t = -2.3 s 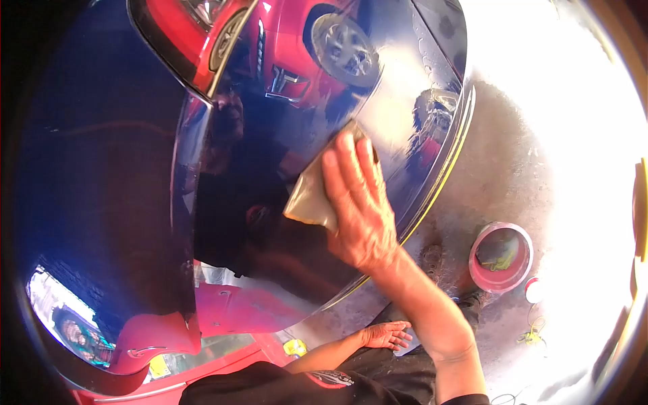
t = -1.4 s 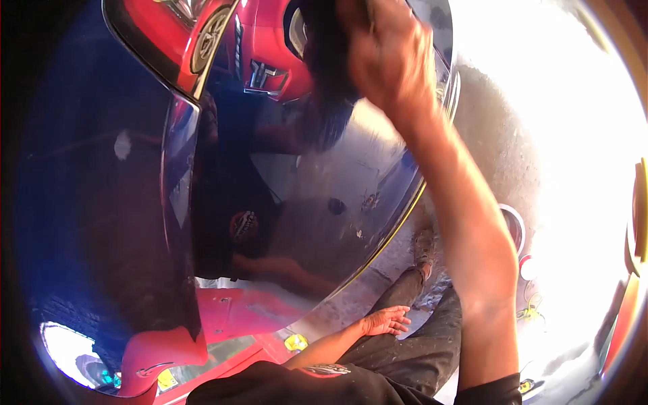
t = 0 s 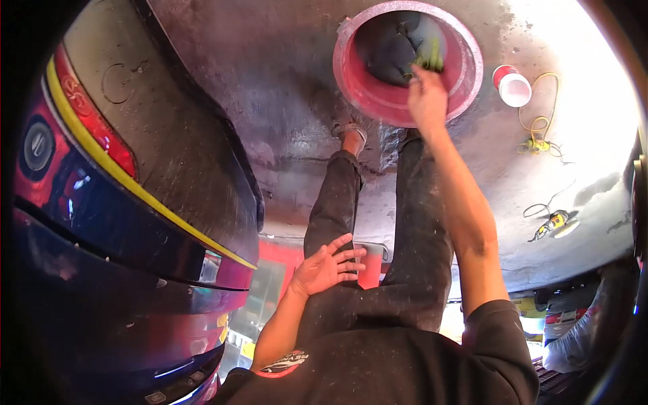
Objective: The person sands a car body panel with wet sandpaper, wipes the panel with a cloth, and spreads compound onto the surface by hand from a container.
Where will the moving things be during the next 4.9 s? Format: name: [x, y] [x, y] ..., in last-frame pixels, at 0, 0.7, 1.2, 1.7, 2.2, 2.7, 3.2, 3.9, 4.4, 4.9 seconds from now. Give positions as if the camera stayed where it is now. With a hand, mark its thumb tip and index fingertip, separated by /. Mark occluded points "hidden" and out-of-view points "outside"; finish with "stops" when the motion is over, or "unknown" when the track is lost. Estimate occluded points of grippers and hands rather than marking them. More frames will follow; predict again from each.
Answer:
grey-green sandpaper sheet: hidden hidden hidden hidden hidden hidden [403, 90] [374, 142] [366, 172] [390, 165]
bunch of grey and yellow sandpaper scraps: [413, 56] [402, 62] [395, 45] [390, 61] [392, 70] [399, 64] [394, 58] [394, 58] [397, 69] [410, 72]
right hand: [415, 80]/[414, 68] [413, 50]/[412, 47] [381, 62]/[391, 55] [406, 43]/[403, 30] [400, 32]/[405, 28] [393, 86]/[392, 83] [422, 94]/[415, 92] [410, 112]/[405, 97] [413, 65]/[404, 58] [414, 48]/[426, 47]

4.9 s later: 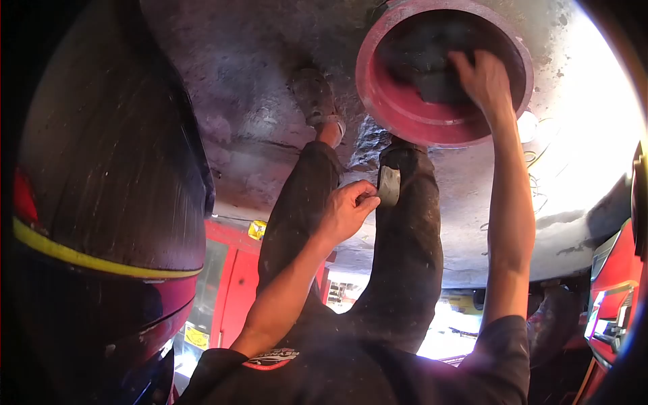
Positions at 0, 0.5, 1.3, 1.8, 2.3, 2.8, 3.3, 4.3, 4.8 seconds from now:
grey-green sandpaper sheet: [389, 186] [389, 185] [394, 183] [398, 183] [399, 181] [389, 167] [427, 130] [411, 187] [437, 251]
dark green sandpaper sheet: hidden hidden hidden hidden hidden [445, 94] [463, 65] [446, 148] [492, 231]
bunch of grey and yellow sandpaper scraps: [437, 81] [430, 88] [422, 89] [431, 91] [411, 74] [444, 65] [436, 60] [428, 72] [428, 72]
left hand: [377, 200]/[371, 196] [377, 198]/[372, 193] [382, 196]/[377, 191] [387, 196]/[381, 189] [387, 195]/[382, 188] [377, 167]/[381, 151] [440, 86]/[428, 71] [422, 150]/[414, 147] [478, 226]/[460, 202]
right hand: [456, 58]/[466, 60] [439, 59]/[438, 50] [410, 43]/[425, 36] [453, 62]/[452, 69] [422, 71]/[432, 65] [456, 100]/[447, 102] [462, 92]/[451, 78] [460, 129]/[445, 99] [484, 232]/[486, 204]

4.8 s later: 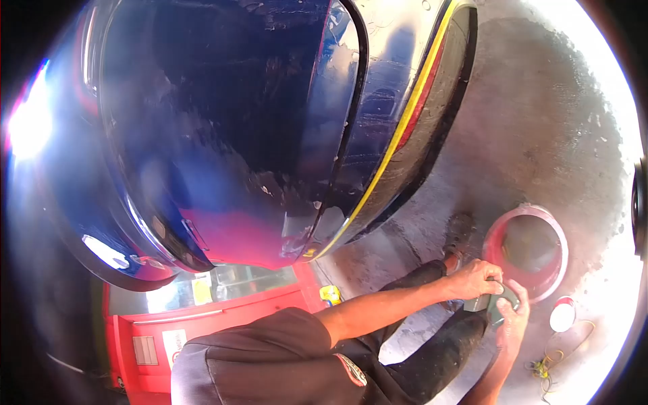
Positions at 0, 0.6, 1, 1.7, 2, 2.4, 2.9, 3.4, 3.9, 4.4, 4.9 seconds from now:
grey-green sandpaper sheet: [476, 301] [441, 337] hidden hidden hidden hidden hidden hidden hidden hidden hidden
dark green sandpaper sheet: [503, 304] [576, 317] [534, 318] [521, 334] [550, 329] [526, 329] [478, 305] [163, 76] [141, 43] [139, 41] [146, 70]
left hand: [498, 292]/[496, 284] [456, 323]/[462, 314] [515, 289]/[517, 280] [382, 326]/[390, 308] [360, 337]/[364, 319] [366, 343]/[372, 323] [368, 328]/[374, 302] [346, 306]/[350, 282] [325, 294]/[330, 278] [325, 288]/[331, 274] [320, 285]/[326, 272]
right hand: [499, 299]/[506, 290] [577, 327]/[581, 309] [535, 319]/[544, 307] [517, 338]/[528, 325] [554, 337]/[561, 314] [529, 324]/[540, 310] [482, 296]/[494, 285] [159, 101]/[169, 54] [144, 65]/[143, 30] [152, 62]/[133, 33] [161, 94]/[137, 62]

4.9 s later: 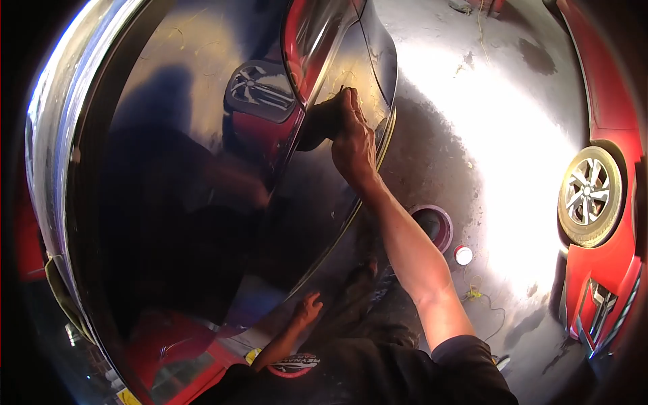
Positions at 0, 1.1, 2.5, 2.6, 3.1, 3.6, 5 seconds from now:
dark green sandpaper sheet: [343, 99] [330, 138] [369, 113] [354, 150] [346, 148] [367, 101] [333, 127]
left hand: [321, 303]/[317, 294] [324, 301]/[321, 292] [328, 295]/[325, 286] [328, 297]/[325, 287] [330, 295]/[328, 285] [330, 293]/[328, 284] [344, 295]/[343, 287]
right hand: [348, 125]/[349, 90] [339, 152]/[342, 117] [368, 135]/[377, 108] [353, 167]/[361, 142] [346, 175]/[355, 145] [364, 121]/[374, 101] [337, 158]/[341, 132]

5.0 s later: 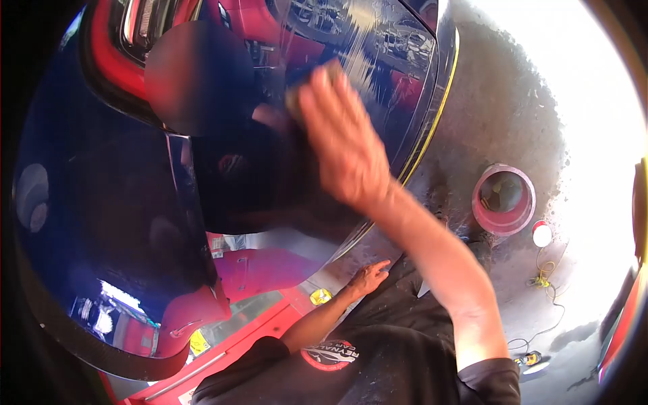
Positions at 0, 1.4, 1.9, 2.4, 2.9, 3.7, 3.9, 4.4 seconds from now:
dark green sandpaper sheet: [302, 93] outside [299, 31] outside [277, 13] [277, 83] outside outside
right hand: [321, 139]/[315, 99] [311, 39]/outside [310, 73]/[291, 27] outside [256, 95]/[278, 19] [290, 136]/[278, 84] [293, 22]/outside outside

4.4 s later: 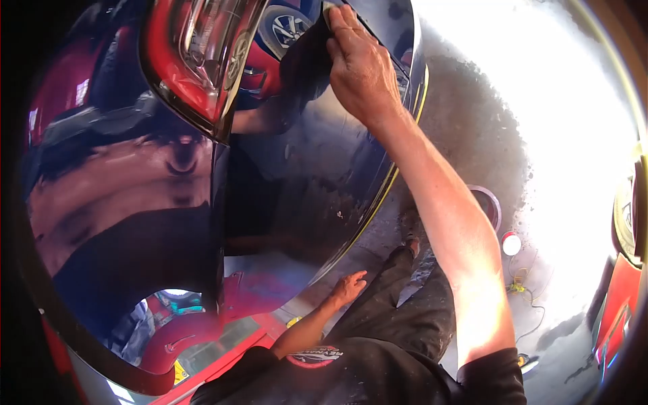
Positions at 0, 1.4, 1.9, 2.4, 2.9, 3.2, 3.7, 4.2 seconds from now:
dark green sandpaper sheet: [330, 16] hidden [306, 18] [309, 93] [459, 156] [466, 216] [469, 207] hidden
left hand: [365, 282]/[364, 271] [356, 284]/[357, 275] [356, 284]/[357, 274] [358, 288]/[358, 277] [380, 281]/[381, 271] [414, 271]/[416, 264] [417, 268]/[417, 262] [423, 269]/[421, 263]
right hand: [333, 45]/[339, 7] [303, 20]/outside [317, 38]/outside [322, 130]/[311, 85] [466, 161]/[466, 148] [467, 223]/[471, 219] [466, 209]/[473, 207] [462, 211]/[468, 203]

